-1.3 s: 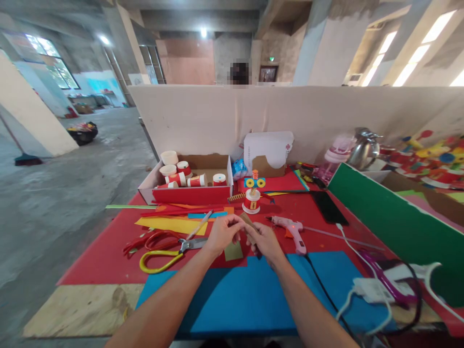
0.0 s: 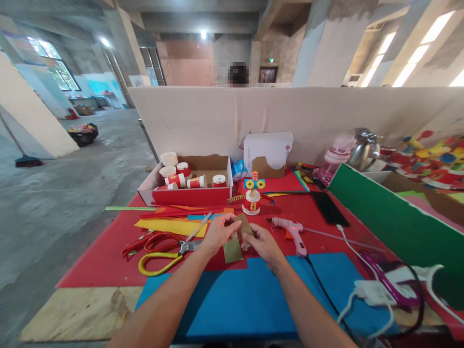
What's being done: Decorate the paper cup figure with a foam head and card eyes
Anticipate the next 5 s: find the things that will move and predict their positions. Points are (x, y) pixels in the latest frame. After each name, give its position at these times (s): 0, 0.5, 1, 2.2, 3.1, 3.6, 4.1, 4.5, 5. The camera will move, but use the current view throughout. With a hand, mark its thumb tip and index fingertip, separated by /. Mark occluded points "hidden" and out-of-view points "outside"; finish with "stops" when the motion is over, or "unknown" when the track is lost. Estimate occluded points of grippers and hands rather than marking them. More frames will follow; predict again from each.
left hand: (244, 221)/(238, 226) (244, 223)/(238, 229) (244, 227)/(241, 233) (242, 228)/(239, 231) (243, 224)/(240, 231) (243, 231)/(243, 233) (242, 226)/(243, 231) (243, 229)/(245, 232) (242, 224)/(243, 226)

